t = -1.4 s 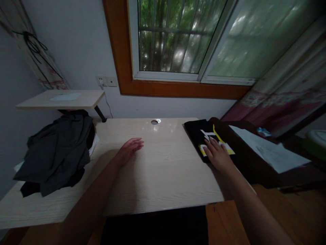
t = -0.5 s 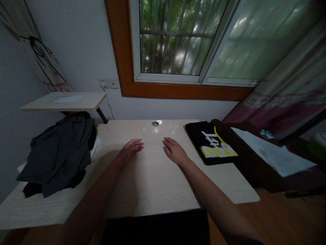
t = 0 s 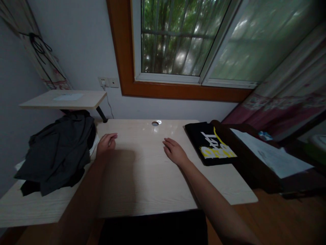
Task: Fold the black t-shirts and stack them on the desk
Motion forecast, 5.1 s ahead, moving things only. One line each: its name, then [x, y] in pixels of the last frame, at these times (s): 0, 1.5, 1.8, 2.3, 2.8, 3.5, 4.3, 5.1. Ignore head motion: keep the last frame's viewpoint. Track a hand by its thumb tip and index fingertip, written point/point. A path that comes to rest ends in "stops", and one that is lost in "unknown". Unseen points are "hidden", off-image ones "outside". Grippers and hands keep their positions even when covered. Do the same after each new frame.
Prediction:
dark gray t-shirt with black lettering: [58, 151] [95, 141] [131, 150] [150, 156] [145, 148] [146, 151] stops
left hand: [115, 140]/[117, 134] [106, 146]/[102, 140] [141, 171]/[144, 164] [146, 173]/[151, 172] [121, 146]/[128, 143] [123, 159]/[132, 146] [114, 145]/[116, 141] [146, 175]/[147, 175]
right hand: [165, 148]/[162, 142] [166, 148]/[162, 143] [166, 148]/[163, 140] [172, 147]/[173, 147] [179, 141]/[174, 152] [165, 152]/[162, 145] [179, 145]/[181, 145] [178, 145]/[174, 143]

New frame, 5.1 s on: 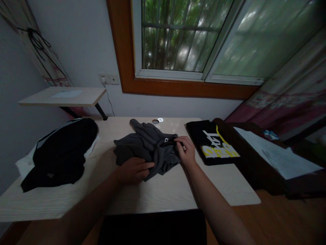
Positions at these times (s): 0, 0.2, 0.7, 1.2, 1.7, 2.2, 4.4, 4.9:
dark gray t-shirt with black lettering: [147, 148] [147, 148] [147, 148] [152, 146] [148, 147] [147, 147] [147, 151] [147, 137]
left hand: [145, 174]/[146, 174] [146, 175]/[147, 175] [146, 174]/[147, 176] [145, 169]/[148, 170] [127, 150]/[130, 145] [122, 144]/[124, 141] [110, 141]/[109, 144] [95, 107]/[95, 102]
right hand: [178, 144]/[175, 142] [171, 148]/[168, 147] [174, 144]/[170, 138] [194, 140]/[195, 138] [189, 139]/[189, 136] [187, 138]/[187, 133] [198, 129]/[189, 129] [199, 106]/[201, 102]

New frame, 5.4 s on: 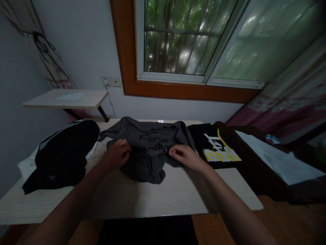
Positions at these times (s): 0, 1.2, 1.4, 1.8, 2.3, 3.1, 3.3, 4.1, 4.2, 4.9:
dark gray t-shirt with black lettering: [148, 144] [148, 137] [148, 139] [151, 150] [151, 168] [146, 177] [144, 182] [144, 184] [144, 185] [142, 194]
left hand: [127, 152]/[131, 153] [122, 147]/[126, 144] [120, 149]/[124, 145] [128, 171]/[125, 173] [130, 162]/[134, 159] [99, 181]/[105, 182] [100, 189]/[100, 193] [124, 154]/[123, 154] [122, 157]/[120, 159] [114, 161]/[120, 157]
right hand: [171, 153]/[170, 154] [163, 155]/[158, 149] [164, 156]/[157, 153] [179, 157]/[175, 158] [179, 160]/[177, 158] [181, 184]/[179, 183] [181, 197]/[178, 194] [170, 154]/[169, 151] [170, 156]/[170, 156] [184, 153]/[180, 143]

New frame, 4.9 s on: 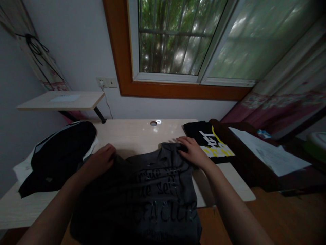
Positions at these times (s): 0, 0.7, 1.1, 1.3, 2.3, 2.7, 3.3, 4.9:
dark gray t-shirt with black lettering: [140, 192] [142, 180] [143, 180] [143, 179] [147, 180] stops
left hand: [112, 160]/[118, 157] [113, 134]/[112, 134] [117, 131]/[118, 131] [123, 130]/[125, 129] [124, 142]/[124, 136] stops
right hand: [180, 151]/[176, 141] [189, 128]/[192, 128] [178, 132]/[176, 129] [154, 141]/[154, 134] [166, 144]/[166, 138] [166, 144]/[166, 138] [178, 139]/[175, 137] [205, 139]/[211, 134]

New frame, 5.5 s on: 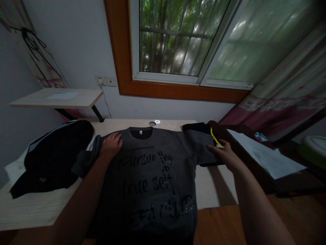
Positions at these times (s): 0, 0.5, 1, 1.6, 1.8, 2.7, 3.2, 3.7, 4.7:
dark gray t-shirt with black lettering: [145, 180] [144, 181] [145, 181] [144, 181] [144, 180] [144, 178] [143, 176] stops
left hand: [121, 140]/[121, 135] [121, 141]/[121, 135] [121, 140]/[121, 135] [121, 140]/[121, 135] [121, 140]/[121, 135] [122, 136]/[121, 131] [122, 133]/[122, 128] [122, 136]/[122, 131] [126, 135]/[125, 128]
right hand: [209, 145]/[217, 141] [209, 147]/[211, 142] [195, 142]/[187, 137] [181, 156]/[176, 153] [188, 160]/[183, 151] [191, 163]/[182, 151] [193, 161]/[185, 152] [194, 151]/[186, 145] [158, 131]/[160, 126]

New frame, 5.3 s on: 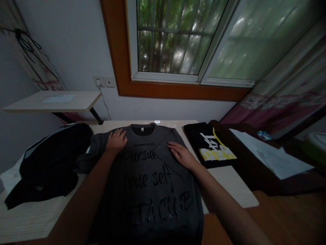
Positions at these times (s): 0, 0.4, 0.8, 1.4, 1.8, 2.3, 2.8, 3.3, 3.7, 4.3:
left hand: [125, 137]/[126, 132] [136, 142]/[136, 140] [159, 154]/[156, 151] [154, 141]/[151, 139] [158, 149]/[159, 145] [156, 147]/[157, 145] [155, 151]/[156, 146] [155, 151]/[156, 148] [155, 150]/[157, 148] [153, 148]/[155, 143]
right hand: [172, 150]/[167, 146] [196, 159]/[190, 152] [196, 167]/[192, 153] [192, 166]/[192, 153] [197, 164]/[194, 155] [188, 167]/[183, 158] [188, 172]/[183, 168] [179, 145]/[172, 142] [173, 133]/[166, 129] [177, 130]/[172, 123]

